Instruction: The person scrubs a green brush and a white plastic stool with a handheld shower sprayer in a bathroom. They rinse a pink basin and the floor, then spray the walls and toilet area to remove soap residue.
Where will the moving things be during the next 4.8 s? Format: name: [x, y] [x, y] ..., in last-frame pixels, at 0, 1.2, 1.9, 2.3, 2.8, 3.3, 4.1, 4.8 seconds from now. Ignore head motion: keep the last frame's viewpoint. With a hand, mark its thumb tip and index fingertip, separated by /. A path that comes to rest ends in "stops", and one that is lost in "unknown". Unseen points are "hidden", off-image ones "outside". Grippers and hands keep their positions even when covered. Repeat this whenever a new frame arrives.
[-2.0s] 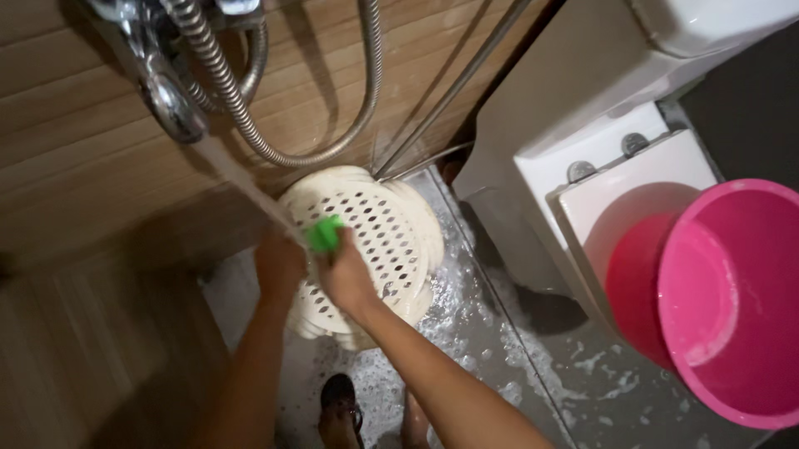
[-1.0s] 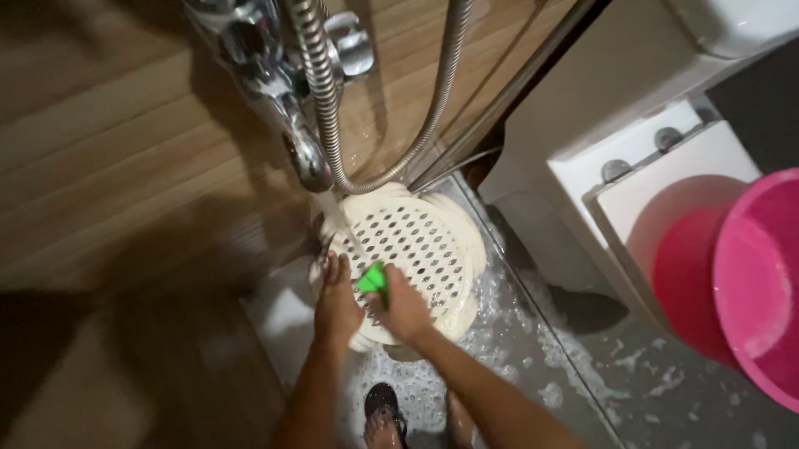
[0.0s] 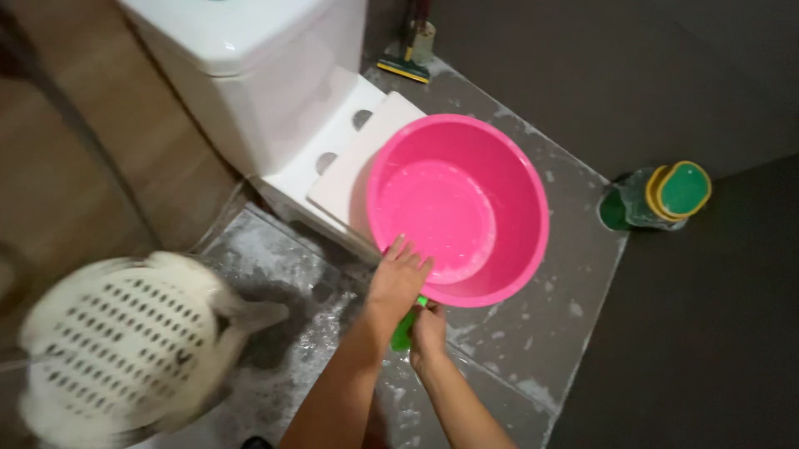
green scrub brush: [406, 327] [278, 284] outside outside outside outside [7, 241] outside
pink plastic basin: [457, 210] outside [71, 359] [88, 330] [106, 333] [102, 338] outside [4, 404]
left hand: [415, 276]/[427, 255] [121, 389]/[110, 360] [14, 422]/[52, 411] [41, 391]/[74, 390] [49, 396]/[89, 401] [21, 398]/[64, 407] outside outside
right hand: [415, 301]/[417, 294] [292, 277]/[298, 269] [15, 403]/[35, 357] [8, 286]/[26, 236] outside [4, 411]/outside [44, 251]/[84, 219] [3, 299]/[21, 258]

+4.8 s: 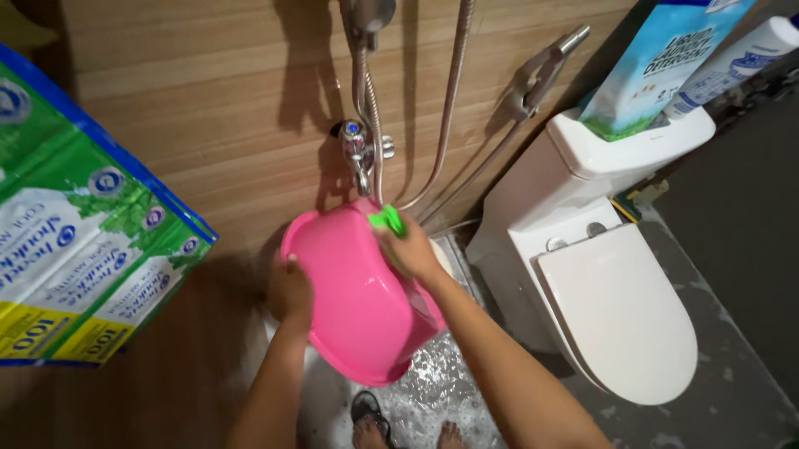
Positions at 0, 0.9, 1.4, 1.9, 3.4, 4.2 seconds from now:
green scrub brush: [388, 222] [398, 214] [411, 230] [469, 246] [595, 295] [595, 295]
pink plastic basin: [358, 292] [377, 286] [357, 301] [366, 272] [424, 288] [425, 277]
left hand: [291, 255]/[279, 252] [322, 249]/[324, 245] [385, 235]/[382, 225] [416, 278]/[418, 261] [528, 297]/[527, 280] [355, 280]/[341, 255]
right hand: [381, 233]/[390, 213] [393, 205]/[393, 202] [404, 209]/[413, 211] [468, 258]/[476, 246] [562, 288]/[551, 283] [381, 280]/[380, 263]

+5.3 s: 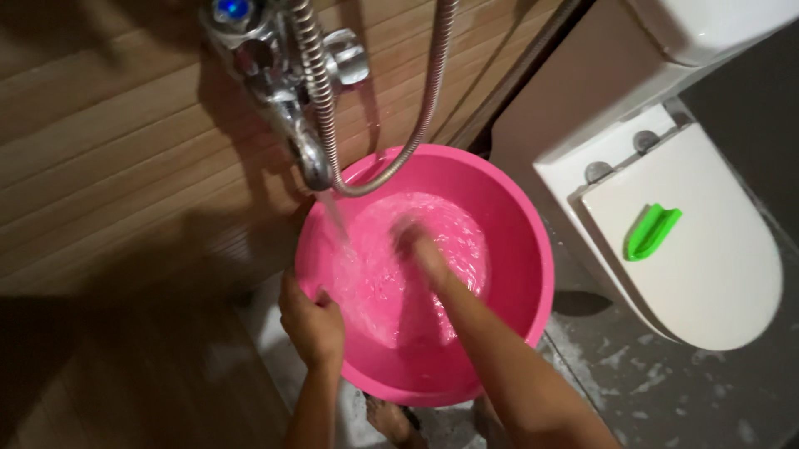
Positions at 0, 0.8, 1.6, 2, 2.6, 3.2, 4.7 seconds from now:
pink plastic basin: [423, 274] [417, 285] [454, 314] [428, 261] [406, 267] [356, 279] [532, 296]
chrome faucet knob with blue cap: [231, 10] [231, 10] [231, 10] [231, 10] [231, 10] [255, 1] outside
left hand: [323, 292]/[295, 268] [309, 311]/[285, 317] [381, 200]/[375, 179] [337, 177]/[334, 178] [322, 188]/[324, 188] [277, 179]/[277, 182] [487, 192]/[492, 164]
right hand: [411, 226]/[401, 231] [394, 388]/[393, 374] [421, 207]/[424, 191] [366, 145]/[339, 135] [364, 138]/[345, 155] [291, 51]/outside outside

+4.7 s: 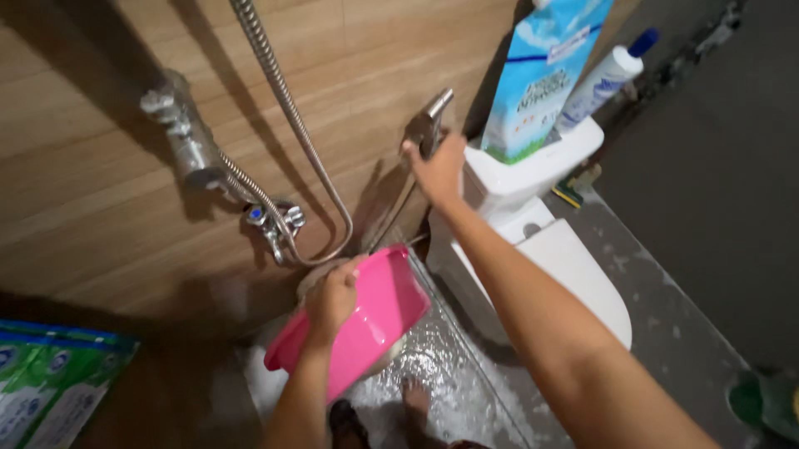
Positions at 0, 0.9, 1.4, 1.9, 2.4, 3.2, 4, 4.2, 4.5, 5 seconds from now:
pink plastic basin: [356, 319] [358, 325] [342, 329] [330, 360] [325, 388] [229, 415] [240, 418] [260, 392] [308, 400] [309, 341]
chrome handheld bidet sprayer: [433, 120] [422, 230] [431, 270] [433, 295] [409, 343] [415, 332] [458, 373] [470, 361] [472, 357] [467, 368]
left hand: [354, 271]/[362, 256] [375, 282]/[379, 274] [363, 288]/[371, 275] [356, 337]/[355, 325] [367, 399]/[369, 390] [173, 414]/[170, 405] [174, 417]/[179, 410] [212, 390]/[211, 383] [301, 389]/[283, 367] [337, 398]/[342, 376]
right hand: [406, 145]/[441, 132] [425, 246]/[417, 235] [426, 287]/[444, 286] [421, 332]/[425, 326] [398, 391]/[398, 379] [408, 390]/[410, 379] [461, 431]/[455, 421] [473, 414]/[483, 413] [464, 405]/[478, 397] [444, 390]/[443, 398]

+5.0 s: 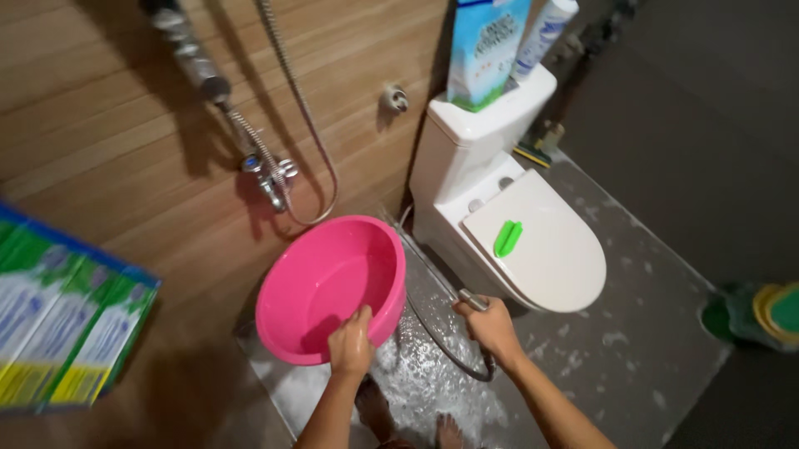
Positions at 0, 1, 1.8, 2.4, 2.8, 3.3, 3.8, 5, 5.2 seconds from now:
chrome handheld bidet sprayer: [473, 301] [433, 254] [536, 114] [477, 96] outside outside [325, 14] outside hidden
left hand: [364, 337]/[366, 316] [377, 257]/[375, 267] [354, 134]/[363, 122] [307, 98]/[309, 88] [273, 19]/[264, 2] [138, 21]/[124, 8] [156, 81]/[129, 53] outside outside
right hand: [457, 303]/[457, 312] [418, 260]/[423, 262] [524, 121]/[522, 129] [461, 106]/[471, 116] outside/[471, 34] outside/[403, 7] [327, 42]/[342, 66] unknown

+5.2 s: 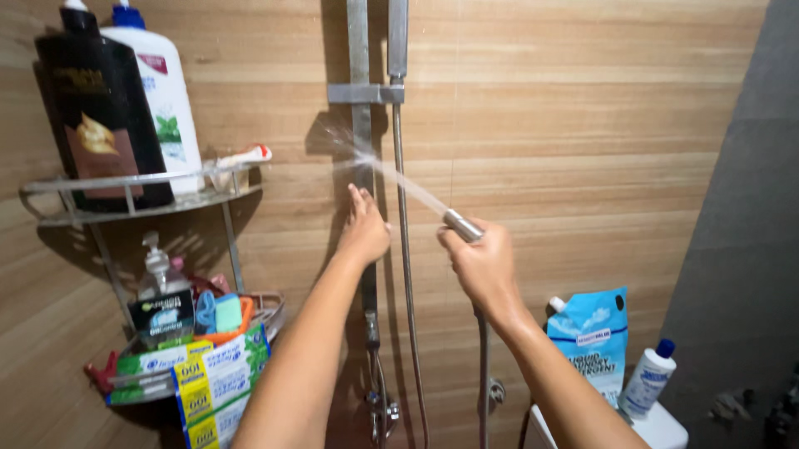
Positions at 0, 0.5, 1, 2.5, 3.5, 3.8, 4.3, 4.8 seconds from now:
chrome handheld bidet sprayer: [462, 227] [505, 246] [575, 261] [610, 291] [557, 327] [567, 381] [574, 405] [616, 429]
left hand: [387, 223]/[360, 188] [388, 233]/[365, 190] [399, 241]/[376, 207] [435, 262]/[421, 236] [513, 307]/[550, 306] [532, 345]/[578, 353] [539, 367]/[595, 382] [574, 370]/[624, 384]
right hand: [443, 230]/[442, 240] [479, 240]/[475, 249] [547, 253]/[548, 274] [585, 283]/[588, 305] [541, 321]/[537, 336] [545, 373]/[545, 363] [551, 394]/[553, 387] [592, 412]/[590, 404]

